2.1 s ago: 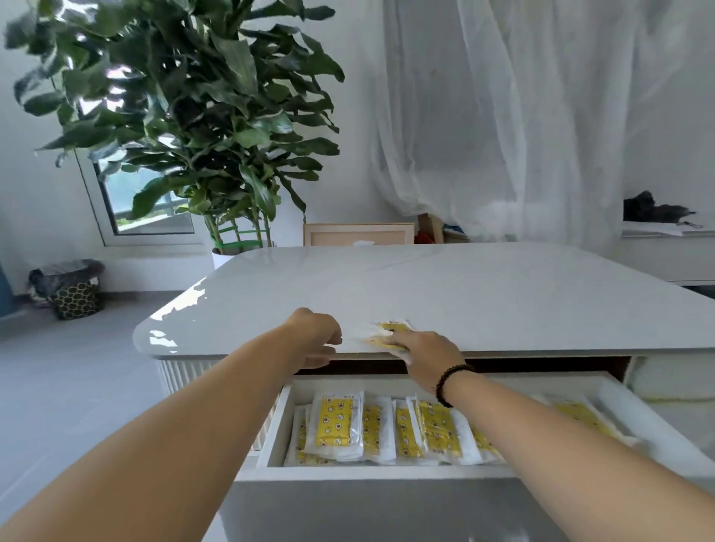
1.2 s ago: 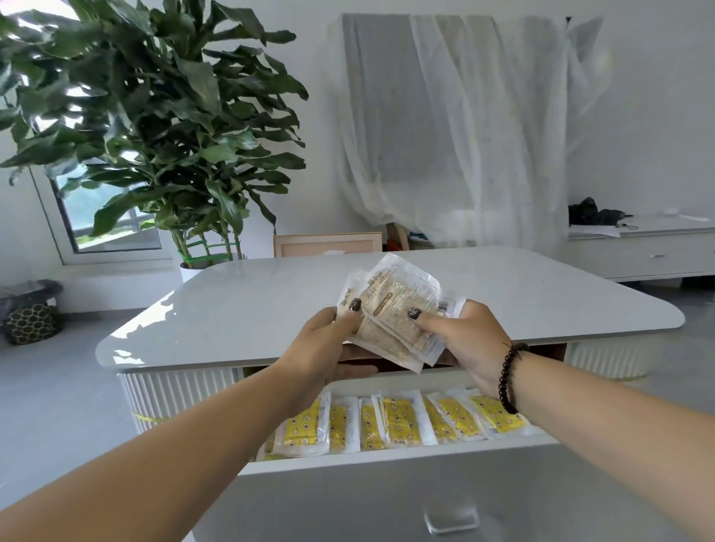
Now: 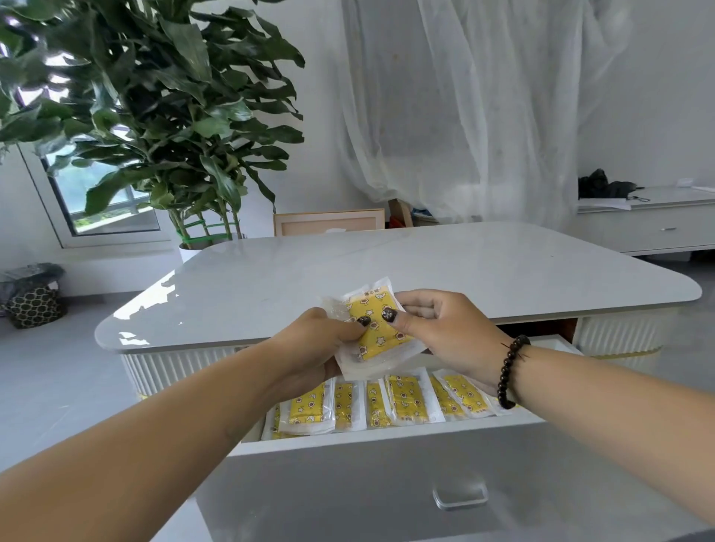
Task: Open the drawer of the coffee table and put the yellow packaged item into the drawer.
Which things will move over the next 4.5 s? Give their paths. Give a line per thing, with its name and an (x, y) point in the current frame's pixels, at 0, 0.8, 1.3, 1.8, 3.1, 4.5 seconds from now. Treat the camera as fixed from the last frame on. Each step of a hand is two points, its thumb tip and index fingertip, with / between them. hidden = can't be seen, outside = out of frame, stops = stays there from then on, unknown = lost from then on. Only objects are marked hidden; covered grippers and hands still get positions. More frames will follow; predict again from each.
bunch of yellow packets: (374, 324) (426, 319) (442, 379) (377, 381) (416, 385) (412, 385)
left hand: (366, 334)/(376, 336) (364, 347)/(360, 328) (331, 427)/(337, 384) (370, 420)/(362, 364) (391, 424)/(385, 376) (309, 455)/(321, 373)
right hand: (384, 317)/(388, 295) (439, 327)/(435, 316) (456, 385)/(463, 383) (387, 373)/(396, 373) (424, 421)/(411, 382) (430, 430)/(398, 386)

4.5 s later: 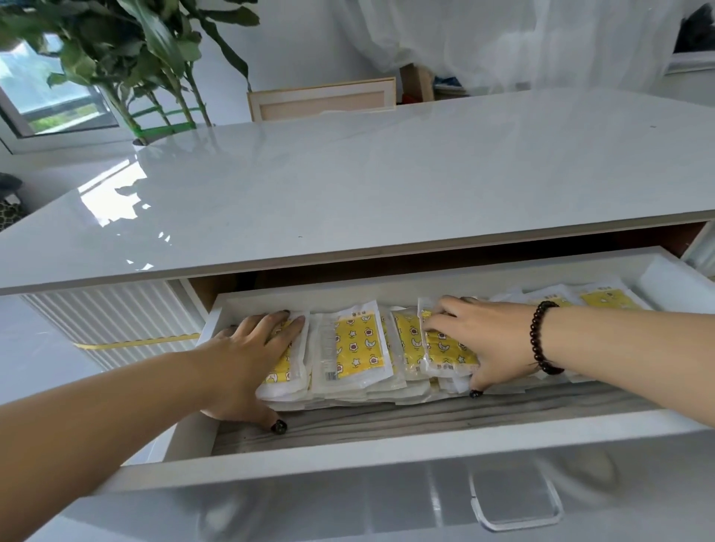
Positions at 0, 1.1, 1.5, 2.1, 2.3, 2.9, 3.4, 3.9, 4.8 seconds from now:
bunch of yellow packets: (445, 342) (491, 341) (483, 325) stops
white coffee table drawer: (452, 447) (452, 447) (452, 447) (452, 447) (452, 447) (452, 447) (452, 447) (452, 447) (473, 479)
left hand: (290, 422)/(304, 309) (505, 393)/(496, 324) (529, 390)/(526, 322) (489, 365)/(497, 359) (552, 373)/(549, 324) (518, 359)/(534, 341) (543, 384)/(532, 333) (472, 352)/(462, 310) (279, 483)/(283, 452)
right hand: (462, 388)/(416, 324) (575, 377)/(520, 304) (567, 361)/(524, 300) (598, 364)/(548, 307) (654, 365)/(583, 274) (639, 385)/(574, 294) (585, 383)/(558, 315) (594, 376)/(566, 314) (498, 439)/(509, 427)

